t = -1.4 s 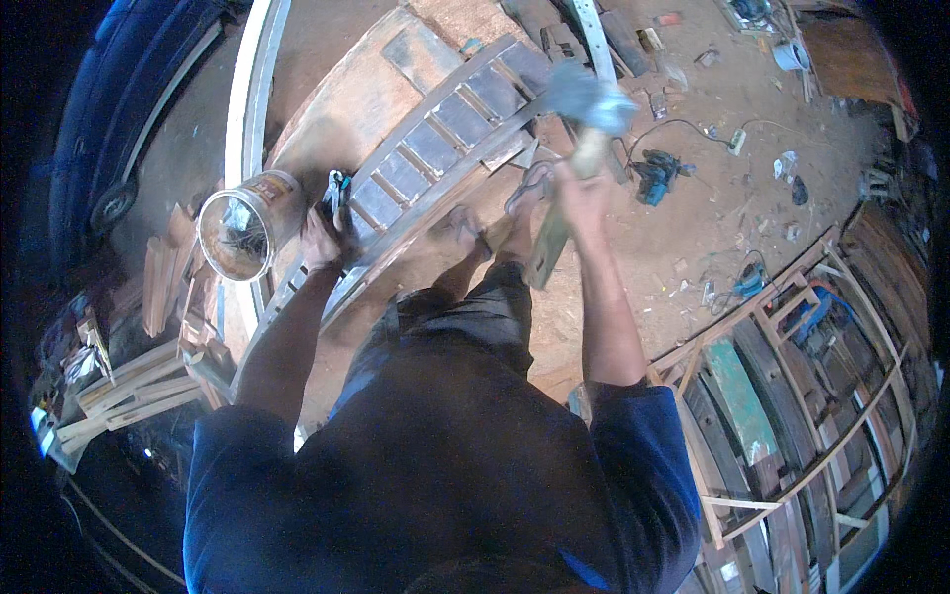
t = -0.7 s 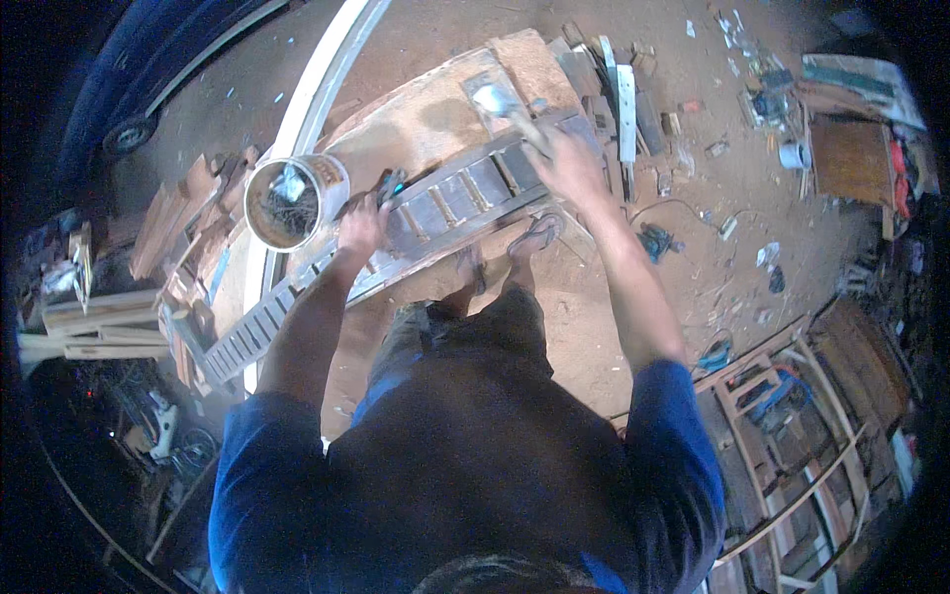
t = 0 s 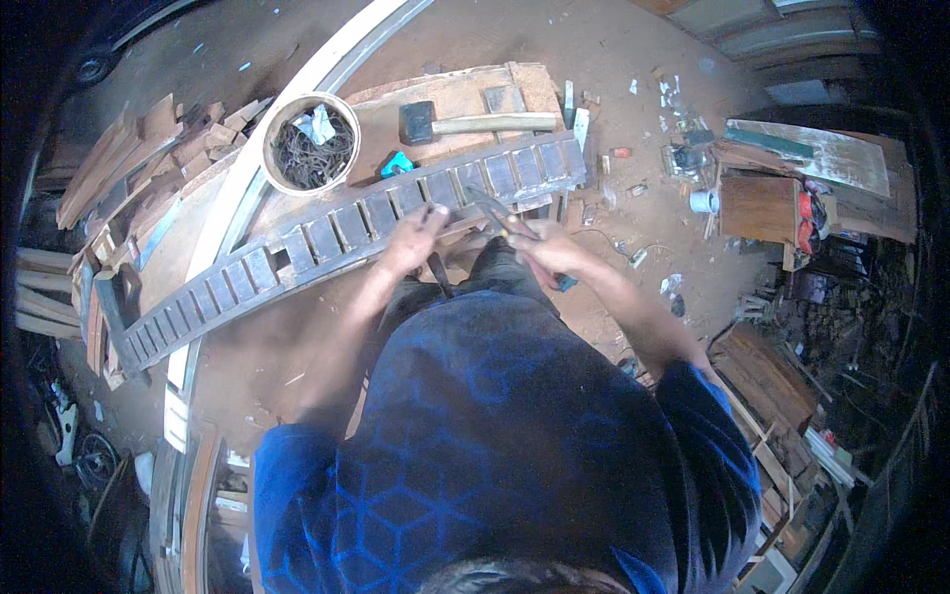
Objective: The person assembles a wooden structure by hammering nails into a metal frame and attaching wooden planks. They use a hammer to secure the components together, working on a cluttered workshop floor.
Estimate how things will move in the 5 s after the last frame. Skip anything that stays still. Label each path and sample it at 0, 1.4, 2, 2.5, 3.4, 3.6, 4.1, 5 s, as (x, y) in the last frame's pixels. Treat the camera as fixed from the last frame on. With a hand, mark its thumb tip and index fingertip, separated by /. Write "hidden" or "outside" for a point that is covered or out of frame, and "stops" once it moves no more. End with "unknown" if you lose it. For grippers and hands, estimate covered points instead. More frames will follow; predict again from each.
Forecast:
red-handled pincers: (505, 220) (518, 232) (495, 230) (540, 214) (487, 227) (485, 233) (476, 244) (516, 214)
left hand: (442, 210)/(437, 217) (385, 188)/(377, 186) (471, 169)/(478, 181) (416, 171)/(413, 171) (416, 170)/(410, 170) (409, 169)/(403, 167) (445, 179)/(465, 186) (405, 158)/(398, 164)
right hand: (512, 240)/(511, 241) (501, 249)/(505, 241) (505, 264)/(504, 272) (547, 224)/(537, 242) (466, 251)/(473, 242) (473, 251)/(485, 238) (485, 279)/(485, 261) (517, 220)/(514, 232)

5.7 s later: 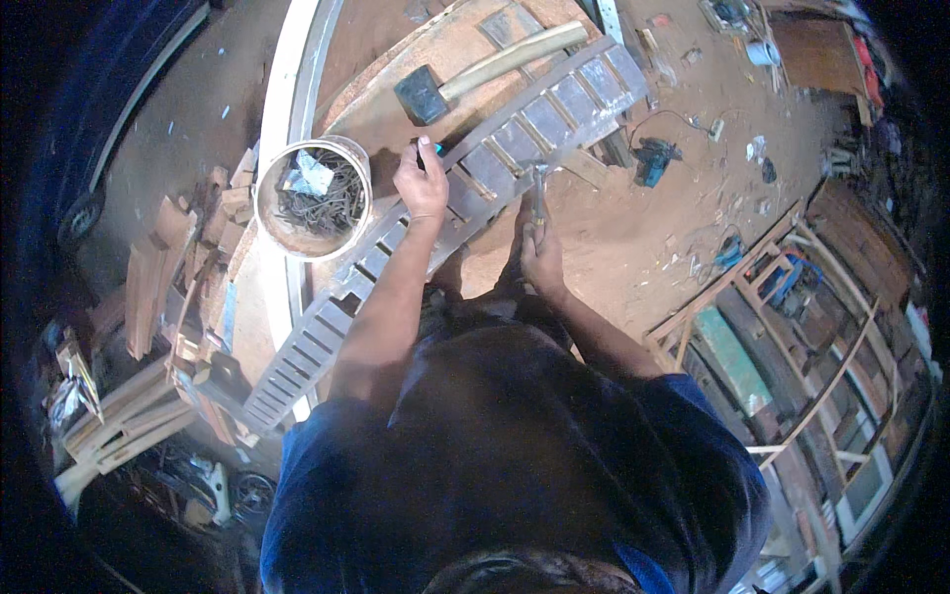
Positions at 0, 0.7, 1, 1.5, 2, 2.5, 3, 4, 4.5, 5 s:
red-handled pincers: (537, 208) (548, 233) (553, 206) (505, 221) (523, 249) (518, 259) (529, 215) (499, 251) (471, 236) (463, 229)
handful of old nails: hidden hidden hidden hidden hidden (433, 223) (414, 235) (358, 228) (390, 229) (404, 231)
left hand: (425, 142)/(433, 153) (407, 162)/(426, 170) (393, 173)/(410, 177) (395, 173)/(419, 179) (409, 170)/(433, 173) (416, 192)/(431, 194) (391, 204)/(423, 199) (326, 200)/(363, 187) (373, 192)/(406, 192) (394, 195)/(421, 199)
right hand: (529, 232)/(536, 218) (562, 258)/(549, 266) (565, 216)/(564, 236) (492, 247)/(491, 245) (520, 278)/(523, 264) (534, 287)/(520, 282) (535, 218)/(539, 237) (483, 260)/(485, 267) (458, 258)/(459, 260) (448, 263)/(454, 254)

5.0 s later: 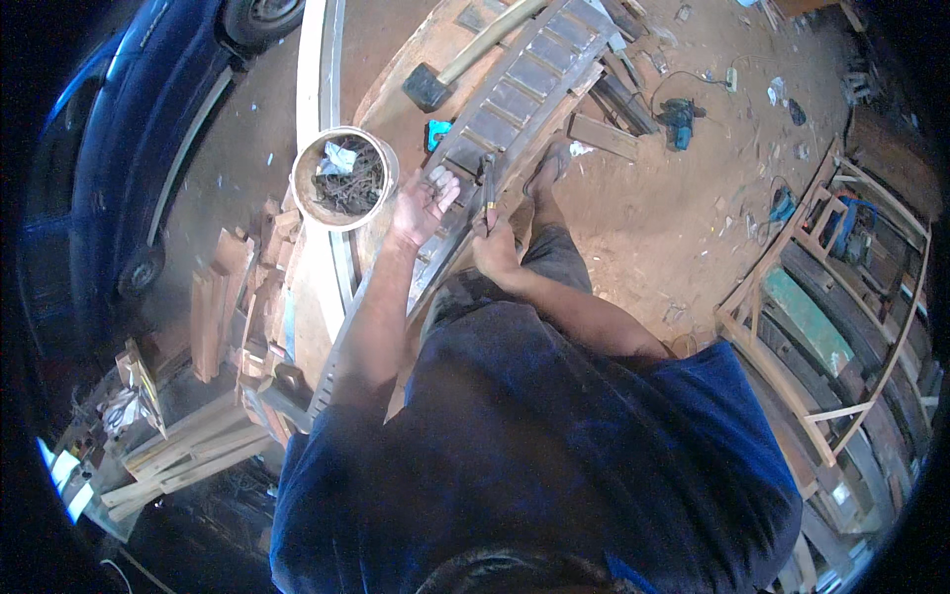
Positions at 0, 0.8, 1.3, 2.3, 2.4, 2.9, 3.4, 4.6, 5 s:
red-handled pincers: (488, 195) (490, 201) (495, 191) (512, 194) (505, 200) (507, 195) (525, 173) (518, 155) (499, 151)
handful of old nails: (432, 202) (431, 188) (437, 186) (449, 187) (446, 188) (439, 188) (448, 188) (456, 179) hidden
left hand: (416, 171)/(442, 172) (416, 160)/(433, 161) (424, 163)/(441, 163) (429, 161)/(454, 164) (429, 162)/(453, 165) (424, 164)/(445, 167) (430, 165)/(456, 167) (432, 156)/(456, 157) (426, 156)/(449, 154)
right hand: (479, 226)/(485, 221) (485, 225)/(488, 220) (491, 226)/(501, 227) (511, 215)/(511, 222) (501, 218)/(504, 220) (505, 210)/(499, 217) (543, 199)/(551, 211) (539, 156)/(544, 145) (537, 132)/(545, 126)

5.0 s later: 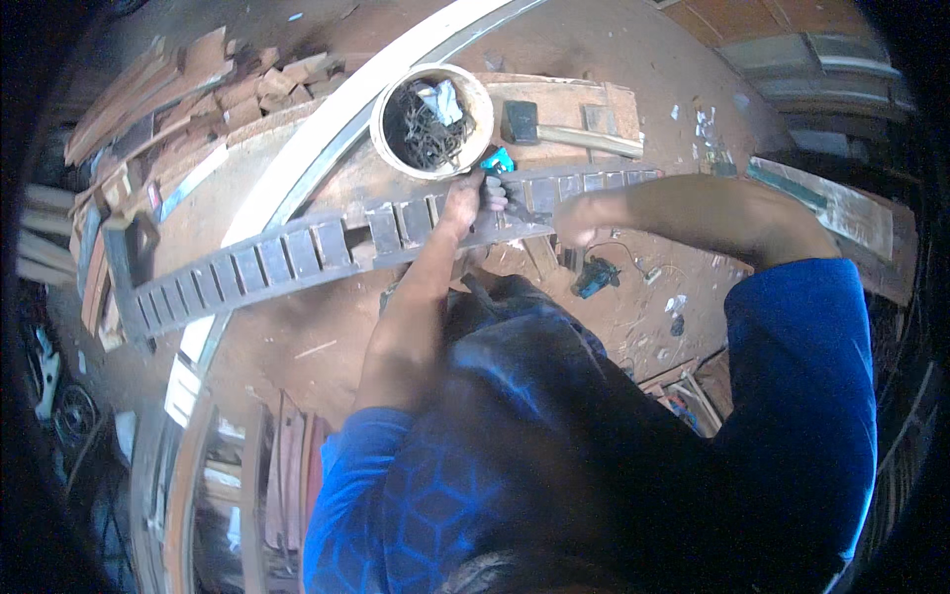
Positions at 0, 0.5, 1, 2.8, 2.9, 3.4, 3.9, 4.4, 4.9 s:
red-handled pincers: (534, 218) (561, 225) (579, 201) (598, 253) (586, 226) (564, 239) (557, 237) (550, 275) (545, 245)
handful of old nails: hidden hidden hidden hidden (484, 205) (496, 185) hidden hidden hidden
left hand: (480, 167)/(497, 183) (470, 163)/(490, 178) (473, 165)/(493, 183) (458, 173)/(470, 188) (469, 172)/(493, 176) (476, 144)/(512, 140) (410, 52)/(458, 55) (366, 166)/(365, 164) (376, 206)/(361, 199)
right hand: (577, 235)/(580, 233) (594, 236)/(575, 213) (601, 202)/(574, 186) (605, 279)/(609, 278) (598, 260)/(601, 244) (569, 249)/(606, 202) (554, 268)/(589, 230) (549, 299)/(540, 307) (557, 256)/(553, 229)

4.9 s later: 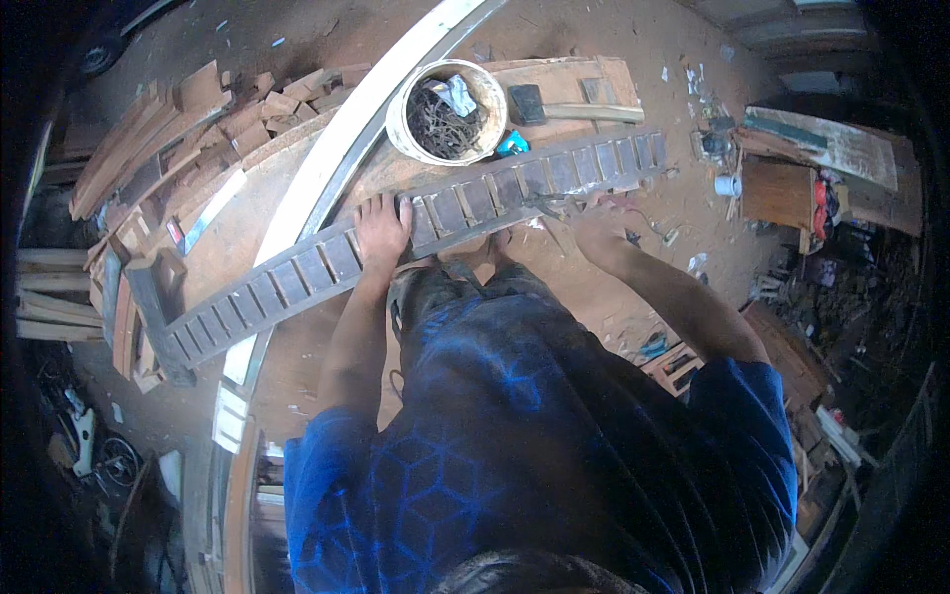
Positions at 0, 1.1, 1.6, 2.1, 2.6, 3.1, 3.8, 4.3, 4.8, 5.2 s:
red-handled pincers: (572, 215) (587, 204) (617, 201) (524, 141) (519, 177) (519, 183) (513, 192) (549, 192) (543, 201) (517, 229)
left hand: (406, 202)/(389, 197) (404, 204)/(388, 204) (398, 202)/(381, 196) (488, 213)/(480, 214) (487, 213)/(494, 217) (488, 205)/(473, 217) (488, 200)/(474, 214) (488, 200)/(474, 212) (478, 218)/(469, 231) (391, 198)/(373, 194)
right hand: (584, 224)/(577, 200) (594, 221)/(589, 194) (626, 214)/(622, 200) (559, 165)/(547, 167) (543, 172)/(536, 150) (548, 182)/(539, 169) (537, 183)/(531, 167) (560, 191)/(559, 172) (567, 212)/(571, 208) (517, 237)/(523, 247)

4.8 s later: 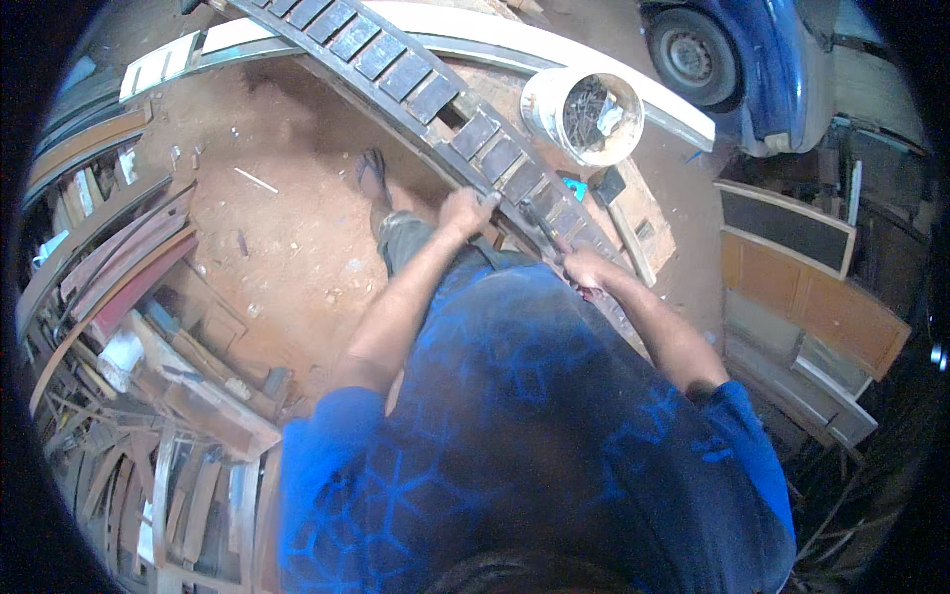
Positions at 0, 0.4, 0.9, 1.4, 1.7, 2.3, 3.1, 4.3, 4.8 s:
red-handled pincers: (554, 238) (527, 224) (451, 230) (546, 156) (483, 205) (478, 214) (454, 199) (458, 185) (470, 176)
left hand: (497, 192)/(474, 194) (480, 100)/(473, 84) (479, 111)/(464, 101) stops
right hand: (562, 262)/(562, 266) (520, 228)/(515, 239) (429, 219)/(427, 222) (514, 162)/(507, 154) (468, 214)/(457, 196) (487, 231)/(456, 230) (419, 185)/(406, 186) (447, 202)/(419, 193) (457, 187)/(434, 179)

